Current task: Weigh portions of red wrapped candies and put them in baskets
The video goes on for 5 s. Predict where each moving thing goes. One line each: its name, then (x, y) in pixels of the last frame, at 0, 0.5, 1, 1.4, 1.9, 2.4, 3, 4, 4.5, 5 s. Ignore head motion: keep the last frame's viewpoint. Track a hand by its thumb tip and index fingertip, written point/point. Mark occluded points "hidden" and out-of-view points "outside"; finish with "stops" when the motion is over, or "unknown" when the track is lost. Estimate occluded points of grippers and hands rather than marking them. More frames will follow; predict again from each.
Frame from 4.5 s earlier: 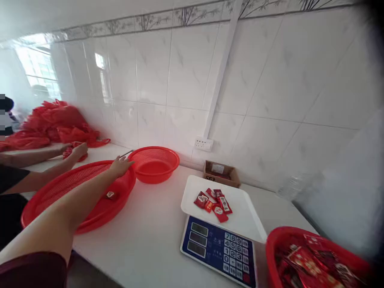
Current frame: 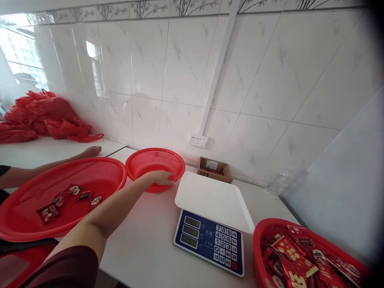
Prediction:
red and white wrapped candy: hidden hidden hidden outside (246, 210) (209, 196) stops
left hand: (176, 182)/(173, 176) (148, 189)/(150, 177) (158, 184)/(163, 175) (186, 215)/(193, 211) (182, 214)/(187, 214) (178, 210)/(184, 210) (179, 211)/(184, 210) (181, 213)/(184, 212) (181, 214)/(185, 213) (182, 214)/(186, 214)

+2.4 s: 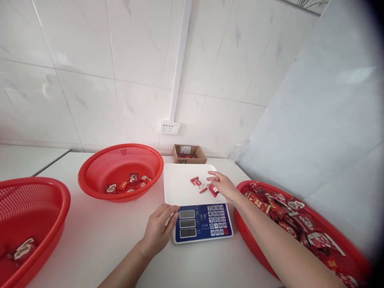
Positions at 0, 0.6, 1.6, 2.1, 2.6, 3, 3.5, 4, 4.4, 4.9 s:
dark red wrapped candy with white print: hidden hidden hidden hidden hidden hidden (271, 210) (209, 182) (201, 181) (201, 182)
right hand: (211, 179)/(207, 173) (273, 210)/(266, 202) (285, 247)/(267, 229) (268, 241)/(252, 219) (270, 236)/(259, 228) (271, 241)/(256, 221) (273, 203)/(269, 199) (206, 183)/(211, 182) (194, 184)/(202, 183) (197, 180)/(202, 185)

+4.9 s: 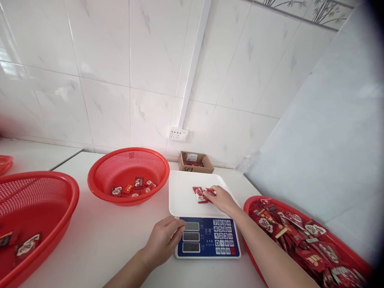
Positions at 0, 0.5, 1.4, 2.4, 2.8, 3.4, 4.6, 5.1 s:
bright red wrapped candy: hidden hidden hidden (278, 232) (287, 237) (220, 206) (214, 202) (215, 202)
right hand: (204, 191)/(209, 196) (200, 211)/(201, 199) (214, 203)/(211, 192) (286, 246)/(280, 239) (299, 234)/(299, 232) (225, 211)/(220, 200) (222, 208)/(219, 199) unknown

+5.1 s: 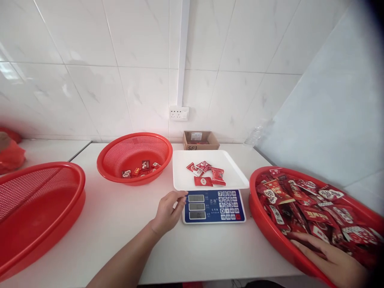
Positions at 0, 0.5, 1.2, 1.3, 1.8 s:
left hand: (183, 198)/(187, 194) (184, 200)/(187, 196) (190, 208)/(192, 204) (189, 207)/(190, 203) (187, 210)/(192, 208)

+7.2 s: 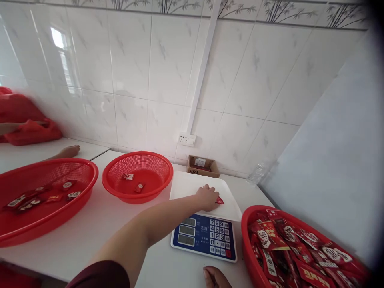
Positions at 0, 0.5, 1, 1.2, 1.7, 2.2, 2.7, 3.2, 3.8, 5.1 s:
handful of red wrapped candies: (217, 200) (177, 168) (141, 183) stops
oblong red wrapped candy: hidden hidden hidden hidden hidden hidden hidden (288, 228) (217, 188) (208, 188)
left hand: (221, 206)/(219, 197) (182, 171)/(179, 163) (156, 193)/(158, 186) (162, 197)/(164, 189) (173, 225)/(179, 223) (174, 225)/(178, 225) stops

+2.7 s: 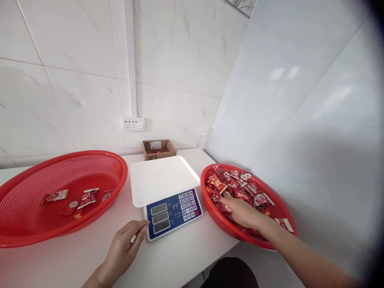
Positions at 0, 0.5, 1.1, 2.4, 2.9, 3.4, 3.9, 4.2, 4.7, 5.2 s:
oblong red wrapped candy: hidden (230, 178) (178, 169) (170, 171) (183, 179) stops
red and gold wrapped candy: hidden hidden hidden hidden hidden (218, 184) (218, 184) (219, 183) (215, 185) (213, 173)
right hand: (230, 210)/(218, 205) (223, 179)/(224, 175) (169, 173)/(171, 169) (166, 177)/(163, 168) (191, 170)/(192, 159) (234, 193)/(233, 183) (239, 190)/(237, 187) (231, 185)/(229, 186) (220, 186)/(220, 186) (213, 176)/(211, 175)

